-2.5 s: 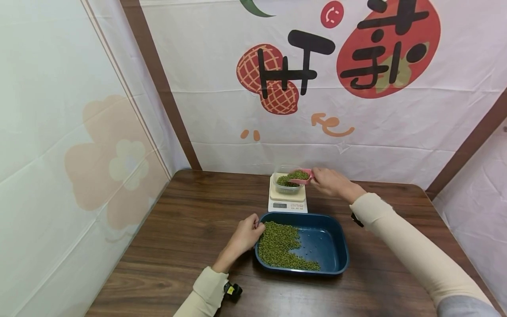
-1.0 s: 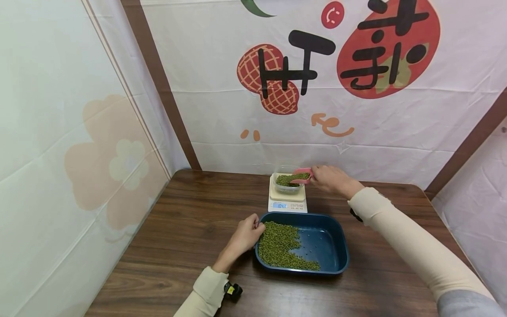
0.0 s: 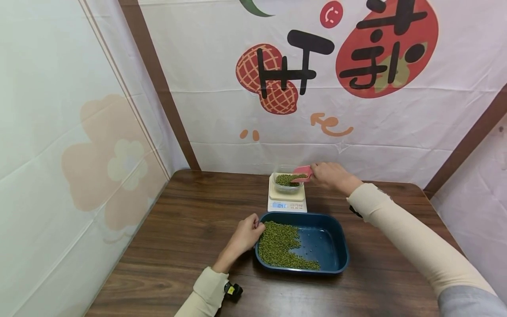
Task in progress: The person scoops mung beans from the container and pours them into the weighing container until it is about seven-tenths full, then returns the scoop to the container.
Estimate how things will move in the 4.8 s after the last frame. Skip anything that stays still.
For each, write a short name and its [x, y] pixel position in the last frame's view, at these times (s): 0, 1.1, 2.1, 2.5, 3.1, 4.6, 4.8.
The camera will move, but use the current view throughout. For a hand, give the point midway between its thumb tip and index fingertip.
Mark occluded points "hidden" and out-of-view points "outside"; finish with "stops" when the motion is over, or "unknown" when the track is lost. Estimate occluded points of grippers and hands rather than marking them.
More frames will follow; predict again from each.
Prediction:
pink plastic scoop: [303, 174] [303, 173] [302, 173] [305, 180] [307, 192] [316, 220] [319, 222]
right hand: [303, 176] [303, 173] [304, 176] [307, 184] [310, 195] [320, 221] [322, 223]

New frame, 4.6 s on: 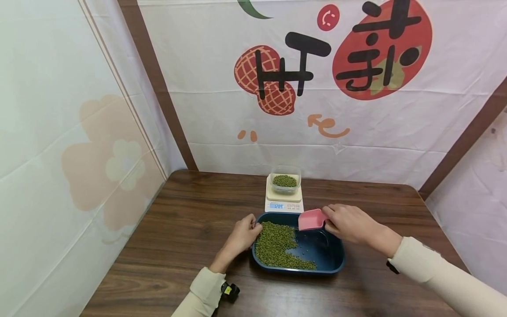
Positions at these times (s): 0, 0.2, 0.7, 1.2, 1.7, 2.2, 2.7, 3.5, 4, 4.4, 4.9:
pink plastic scoop: [312, 219] [315, 222] [316, 226] [315, 227] [311, 227] [306, 227] [301, 227] [295, 228] [290, 229] [287, 229] [281, 230]
right hand: [316, 220] [318, 222] [318, 226] [315, 227] [313, 226] [307, 225] [302, 225] [294, 226] [290, 227] [287, 228] [282, 230]

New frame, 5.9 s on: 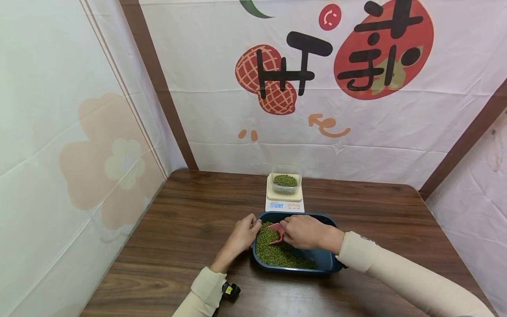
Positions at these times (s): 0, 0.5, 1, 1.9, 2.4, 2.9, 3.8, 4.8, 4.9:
pink plastic scoop: [276, 233] [275, 234] [275, 234] [275, 231] [280, 227] [285, 222] [293, 205] [299, 185] [299, 184]
right hand: [274, 233] [275, 234] [277, 234] [281, 232] [285, 228] [291, 224] [298, 208] [300, 189] [300, 188]

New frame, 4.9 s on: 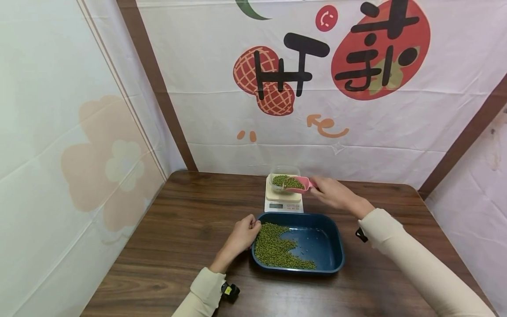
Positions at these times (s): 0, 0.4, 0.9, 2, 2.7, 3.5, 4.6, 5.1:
pink plastic scoop: [298, 185] [298, 181] [298, 179] [299, 177] [300, 176] [300, 174] stops
right hand: [298, 189] [300, 185] [300, 182] [300, 179] [300, 178] [300, 176] stops

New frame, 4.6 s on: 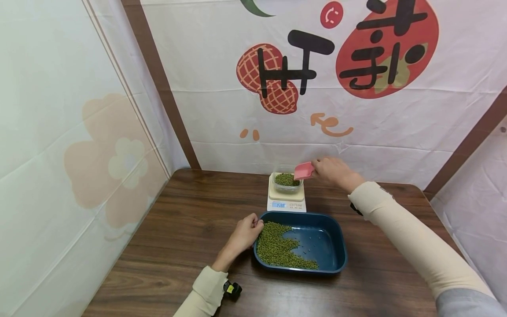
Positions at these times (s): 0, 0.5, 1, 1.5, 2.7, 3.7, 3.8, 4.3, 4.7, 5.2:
pink plastic scoop: [304, 171] [304, 171] [303, 173] [304, 174] [304, 192] [310, 215] [311, 217] [317, 224] [319, 229] [320, 234]
right hand: [304, 171] [305, 172] [304, 175] [306, 177] [307, 194] [314, 217] [316, 218] [320, 225] [322, 229] [320, 232]

